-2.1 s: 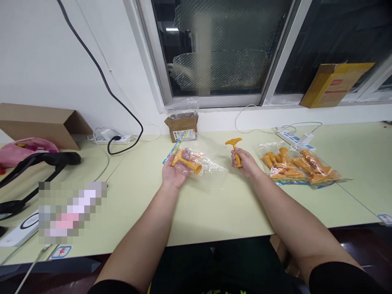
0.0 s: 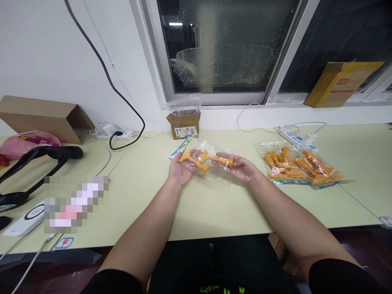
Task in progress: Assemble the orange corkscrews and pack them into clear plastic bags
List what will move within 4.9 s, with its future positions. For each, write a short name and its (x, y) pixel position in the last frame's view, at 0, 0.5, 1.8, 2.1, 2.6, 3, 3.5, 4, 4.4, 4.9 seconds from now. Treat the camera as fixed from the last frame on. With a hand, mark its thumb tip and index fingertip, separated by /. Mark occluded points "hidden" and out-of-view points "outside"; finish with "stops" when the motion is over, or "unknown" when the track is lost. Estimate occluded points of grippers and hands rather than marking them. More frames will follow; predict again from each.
clear plastic bag of corkscrews: (198, 160) (200, 160) (170, 148) (180, 154) (180, 155) (181, 155) (184, 156) (185, 157) (186, 157) (191, 158)
orange corkscrew: (217, 159) (207, 159) hidden hidden hidden hidden hidden hidden hidden hidden
orange corkscrew: hidden hidden (199, 159) (199, 159) (207, 168) (224, 157) (231, 155) (232, 158) (221, 159) (212, 163)
left hand: (181, 152)/(192, 148) (184, 152)/(196, 147) (152, 154)/(153, 143) (158, 152)/(165, 142) (159, 151)/(167, 143) (159, 151)/(169, 144) (163, 151)/(173, 145) (165, 150)/(175, 145) (167, 149)/(176, 144) (171, 148)/(181, 145)
right hand: (231, 164)/(220, 156) (215, 168)/(215, 161) (207, 180)/(200, 166) (205, 179)/(199, 165) (206, 178)/(205, 171) (227, 159)/(227, 157) (226, 156)/(226, 158) (233, 162)/(224, 157) (223, 167)/(215, 158) (215, 169)/(212, 151)

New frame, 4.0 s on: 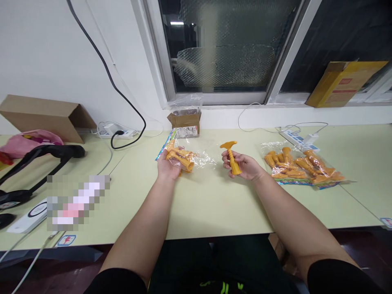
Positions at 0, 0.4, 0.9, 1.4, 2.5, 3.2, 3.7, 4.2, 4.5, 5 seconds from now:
clear plastic bag of corkscrews: (185, 157) (187, 157) (191, 157) (198, 161) (204, 164) (202, 161) (173, 146) (184, 147) (187, 149) (189, 152)
orange corkscrew: (232, 158) (221, 159) (213, 163) (210, 159) (213, 156) hidden hidden hidden hidden hidden
orange corkscrew: (188, 163) (188, 163) (188, 163) (188, 163) (188, 163) (188, 163) (188, 163) (188, 163) (200, 163) (231, 148)
left hand: (166, 150)/(176, 144) (167, 148)/(176, 144) (172, 148)/(182, 144) (181, 150)/(191, 148) (190, 152)/(200, 152) (196, 156)/(197, 151) (167, 148)/(166, 141) (172, 148)/(173, 141) (174, 148)/(176, 144) (177, 149)/(178, 144)
right hand: (233, 162)/(224, 157) (223, 167)/(216, 158) (215, 169)/(213, 151) (218, 172)/(208, 157) (215, 159)/(216, 158) (214, 164)/(211, 156) (213, 172)/(209, 166) (189, 186)/(182, 166) (204, 175)/(198, 169) (238, 148)/(240, 147)

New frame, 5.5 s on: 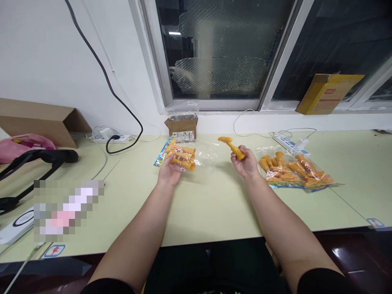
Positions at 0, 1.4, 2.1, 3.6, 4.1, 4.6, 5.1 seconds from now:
orange corkscrew: (233, 148) (228, 155) (231, 156) stops
right hand: (239, 149)/(242, 151) (224, 153)/(227, 156) (230, 149)/(229, 153) stops

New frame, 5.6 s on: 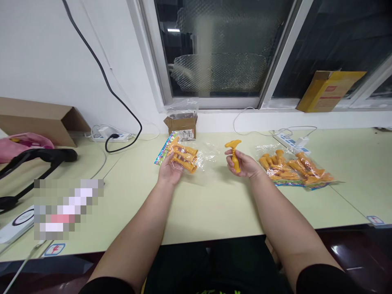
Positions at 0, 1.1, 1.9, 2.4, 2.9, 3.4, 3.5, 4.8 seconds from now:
clear plastic bag of corkscrews: (187, 158) (189, 159) (194, 162) (196, 162) (195, 161) (195, 163) (196, 163) (165, 153)
orange corkscrew: (235, 156) (213, 163) (204, 157) hidden hidden hidden hidden hidden
left hand: (175, 152)/(176, 149) (179, 152)/(183, 149) (183, 154)/(187, 149) (190, 157)/(195, 154) (189, 155)/(193, 150) (193, 158)/(202, 157) (194, 158)/(201, 156) (152, 150)/(158, 143)
right hand: (233, 152)/(224, 154) (218, 160)/(211, 160) (209, 164)/(206, 157) (208, 160)/(212, 162) (209, 161)/(211, 161) (209, 161)/(209, 160) (209, 160)/(212, 158) (175, 194)/(170, 181)

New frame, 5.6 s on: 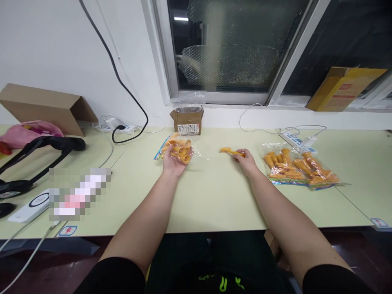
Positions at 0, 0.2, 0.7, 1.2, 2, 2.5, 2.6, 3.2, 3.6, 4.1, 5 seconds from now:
clear plastic bag of corkscrews: (179, 151) (183, 153) (188, 154) (190, 155) (192, 153) (190, 153) (191, 153) (191, 152) (195, 154) (203, 157) (207, 161)
orange corkscrew: (233, 153) (237, 154) (236, 159) (224, 161) (220, 155) (217, 156) (217, 157) (218, 153) (215, 155) hidden hidden
left hand: (173, 146)/(180, 142) (176, 147)/(184, 144) (177, 147)/(186, 144) (175, 148)/(188, 144) (179, 146)/(194, 143) (177, 147)/(191, 143) (178, 147)/(192, 143) (186, 148)/(194, 144) (193, 151)/(199, 148) (206, 158)/(208, 153) (203, 157)/(211, 156)
right hand: (233, 155)/(238, 152) (239, 149)/(242, 150) (239, 148)/(241, 151) (232, 158)/(230, 155) (227, 157)/(225, 151) (221, 163)/(216, 159) (221, 163)/(216, 160) (224, 155)/(219, 154) (217, 163)/(211, 156) (214, 163)/(211, 161) (217, 168)/(222, 161)

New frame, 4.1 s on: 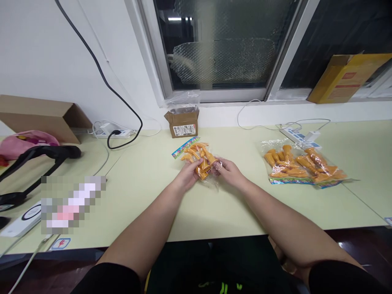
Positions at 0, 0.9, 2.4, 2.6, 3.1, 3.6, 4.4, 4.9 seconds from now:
clear plastic bag of corkscrews: (199, 158) (203, 162) (209, 171) (212, 170) (212, 168) (212, 168) (209, 165) (210, 169)
left hand: (202, 159)/(205, 154) (199, 158)/(208, 156) (210, 166)/(200, 158) (212, 177)/(206, 155) (211, 171)/(206, 155) (215, 177)/(206, 159) (210, 171)/(205, 157) (210, 174)/(209, 157)
right hand: (211, 164)/(208, 162) (214, 170)/(220, 162) (212, 175)/(213, 160) (215, 172)/(216, 158) (221, 172)/(216, 156) (217, 171)/(217, 159) (220, 165)/(220, 159) (221, 171)/(218, 160)

